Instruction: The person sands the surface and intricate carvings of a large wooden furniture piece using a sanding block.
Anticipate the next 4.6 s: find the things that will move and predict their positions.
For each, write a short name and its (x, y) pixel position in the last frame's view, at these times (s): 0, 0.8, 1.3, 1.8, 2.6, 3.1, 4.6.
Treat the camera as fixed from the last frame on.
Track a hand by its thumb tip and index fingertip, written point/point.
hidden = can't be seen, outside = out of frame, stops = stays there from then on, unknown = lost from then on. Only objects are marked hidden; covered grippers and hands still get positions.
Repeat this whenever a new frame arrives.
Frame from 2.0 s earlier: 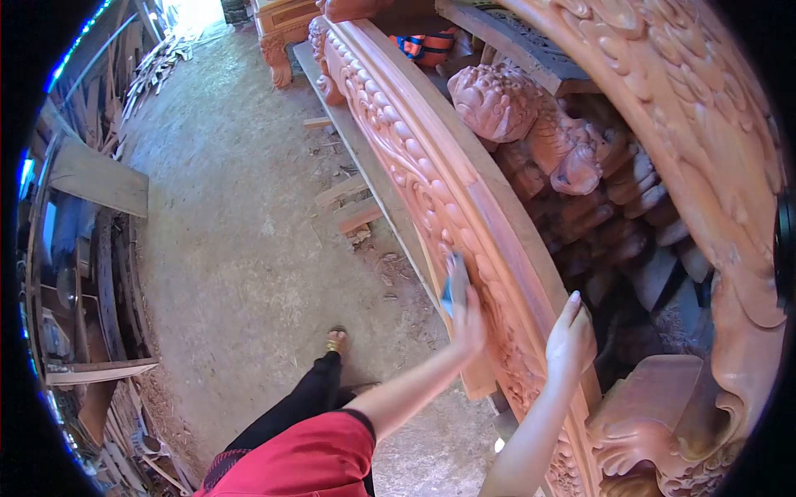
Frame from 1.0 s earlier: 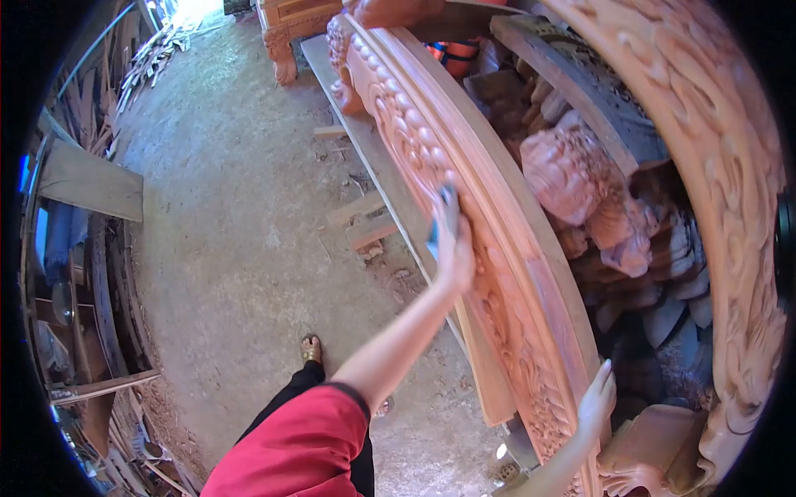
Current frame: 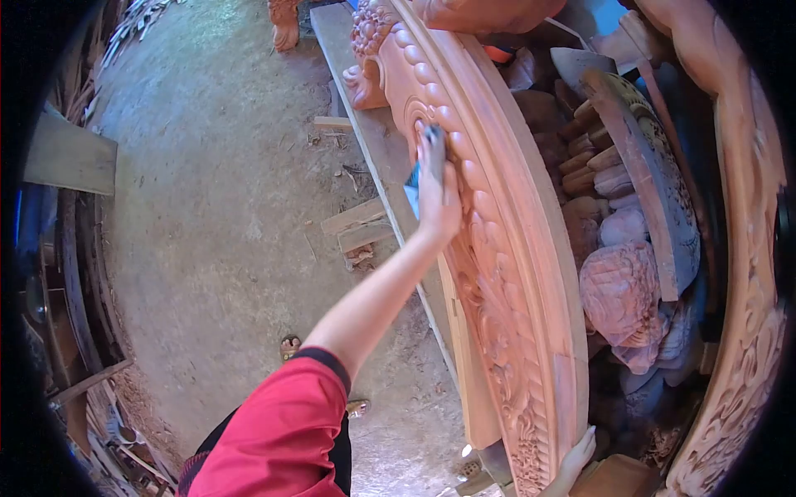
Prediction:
blue folded sandpaper: (424, 168) (429, 186) (417, 157) (388, 399) outside hidden hidden
left hand: (452, 162)/(434, 130) (451, 202)/(440, 164) (437, 170)/(427, 138) (391, 422)/(400, 393) outside unknown
right hand: (592, 429)/(590, 427) (583, 435)/(593, 427) (594, 429)/(590, 426) (593, 429)/(583, 429) outside unknown

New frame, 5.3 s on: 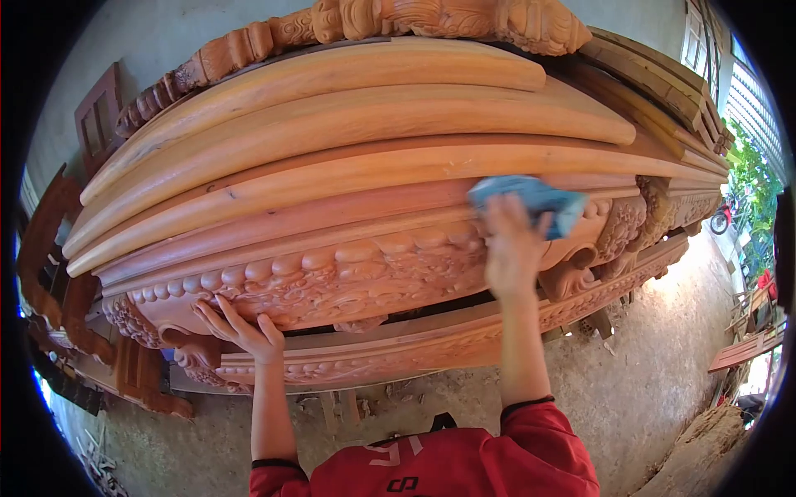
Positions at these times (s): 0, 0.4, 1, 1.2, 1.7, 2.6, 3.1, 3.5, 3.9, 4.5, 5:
blue folded sandpaper: (529, 204) (487, 223) (551, 215) (549, 219) (501, 210) (377, 314) (469, 218) (316, 241) (326, 248) (280, 280) (318, 319)
left hand: (260, 313)/(216, 294) (259, 314)/(216, 297) (275, 309)/(233, 280) (289, 284)/(251, 251) (285, 283)/(247, 256) (370, 353)/(377, 325) (475, 253)/(482, 218) (327, 274)/(332, 238) (333, 280)/(343, 244) (289, 306)/(285, 274) (330, 336)/(328, 313)
right hand: (490, 232)/(486, 209) (456, 269)/(441, 245) (525, 232)/(527, 208) (531, 232)/(534, 205) (469, 240)/(463, 212) (545, 306)/(532, 266) (554, 213)/(571, 187) (552, 216)/(572, 189) stops

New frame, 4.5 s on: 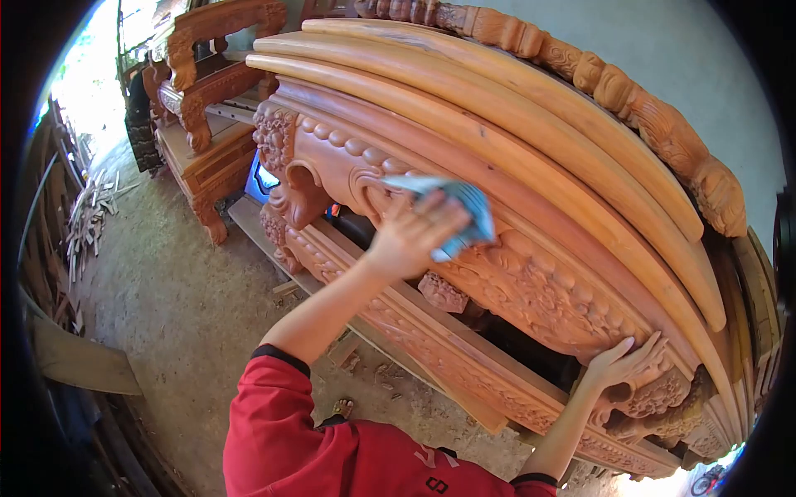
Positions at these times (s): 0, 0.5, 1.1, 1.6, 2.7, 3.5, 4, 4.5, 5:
blue folded sandpaper: (453, 214) (439, 264) (431, 260) (416, 263) (311, 170) (320, 166) (373, 197) (382, 174) (298, 102)
left hand: (438, 236)/(463, 213) (433, 283)/(452, 266) (417, 275)/(439, 262) (409, 281)/(428, 266) (328, 189)/(318, 166) (320, 188)/(324, 161) (359, 217)/(376, 199) (374, 198)/(382, 171) (290, 130)/(297, 102)

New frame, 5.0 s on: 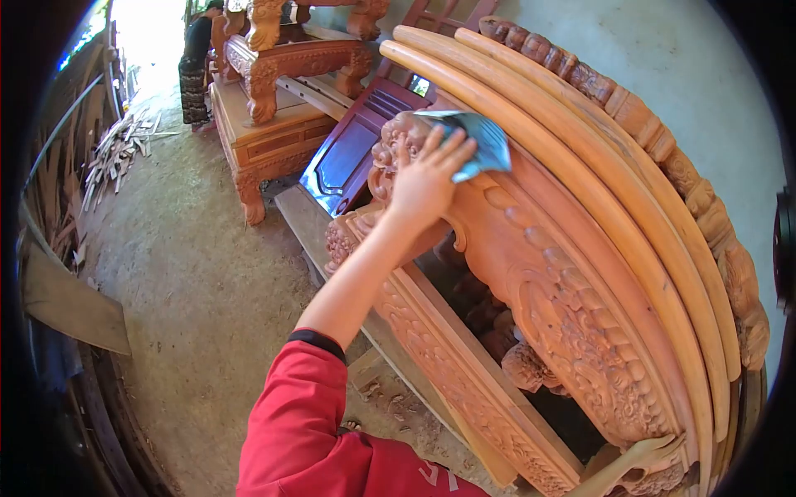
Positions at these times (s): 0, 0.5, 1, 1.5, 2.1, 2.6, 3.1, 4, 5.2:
blue folded sandpaper: (473, 143) (519, 188) (546, 212) (540, 207) (581, 254) (548, 273) (405, 157) (356, 452) (464, 170)
left hand: (450, 173)/(473, 143) (478, 205)/(520, 186) (508, 232)/(546, 212) (509, 224)/(538, 203) (556, 266)/(575, 257) (519, 281)/(546, 261) (416, 182)/(414, 149) (349, 449)/(347, 441) (387, 188)/(403, 156)
right hand: (677, 434)/(687, 432) (676, 435)/(688, 432) (676, 436)/(687, 432) (673, 436)/(685, 434) (673, 439)/(686, 435) (676, 435)/(689, 433) (673, 437)/(687, 433) (345, 454)/(360, 439) (427, 181)/(438, 162)

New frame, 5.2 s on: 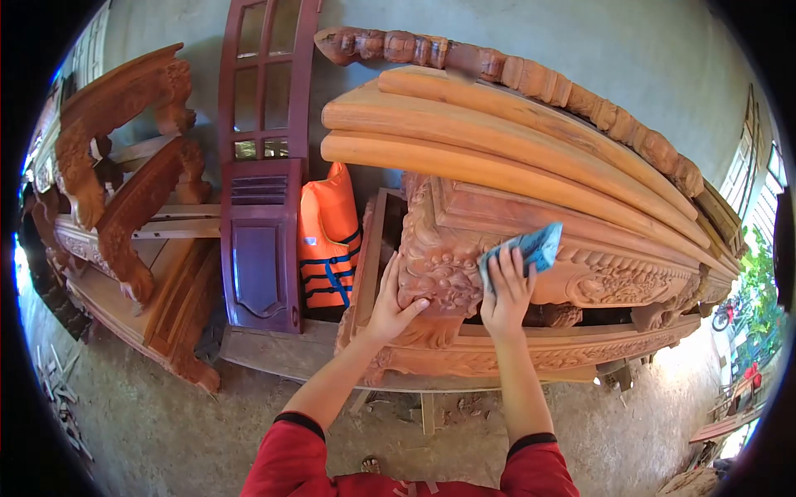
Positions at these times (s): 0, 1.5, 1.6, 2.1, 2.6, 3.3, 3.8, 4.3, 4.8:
blue folded sandpaper: (525, 253) (506, 226) (502, 233) (493, 271) (493, 282) (538, 237) (519, 255) (491, 275) (438, 325)
left hand: (426, 302)/(400, 257) (423, 295)/(397, 257) (423, 295)/(396, 257) (421, 296)/(396, 259) (420, 296)/(397, 259) (409, 294)/(392, 267) (413, 297)/(392, 267) stops
right hand: (490, 280)/(491, 258) (470, 250)/(473, 223) (465, 263)/(469, 238) (445, 298)/(450, 273) (459, 305)/(465, 280) (500, 260)/(516, 237) (474, 281)/(491, 259) (453, 301)/(461, 279) (426, 341)/(426, 322)

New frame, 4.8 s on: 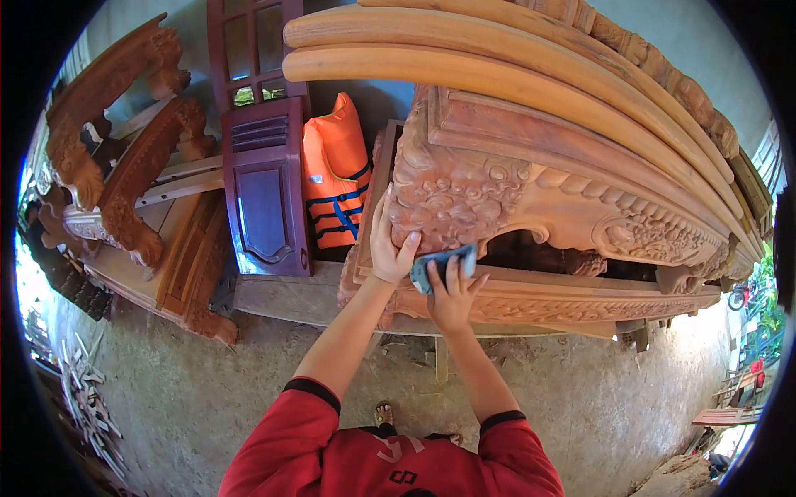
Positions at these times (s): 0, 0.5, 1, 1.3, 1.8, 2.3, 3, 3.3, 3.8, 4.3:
blue folded sandpaper: (444, 266) (503, 266) (476, 270) (482, 254) (480, 266) (421, 338) (341, 269) (383, 264) (391, 231) (396, 228)
left hand: (416, 232)/(392, 193) (411, 232)/(396, 204) (423, 269)/(408, 249) (414, 264)/(407, 249) (409, 262)/(403, 250) (411, 272)/(391, 239) (347, 284)/(352, 288) (400, 269)/(399, 252) (391, 251)/(399, 257) (396, 249)/(401, 239)
right hand: (431, 284)/(430, 263) (478, 300)/(488, 277) (470, 277)/(467, 270) (478, 258)/(469, 259) (472, 275)/(465, 273) (432, 344)/(435, 337) (517, 264)/(516, 261) (494, 262)/(503, 258) (492, 261)/(504, 258) unknown

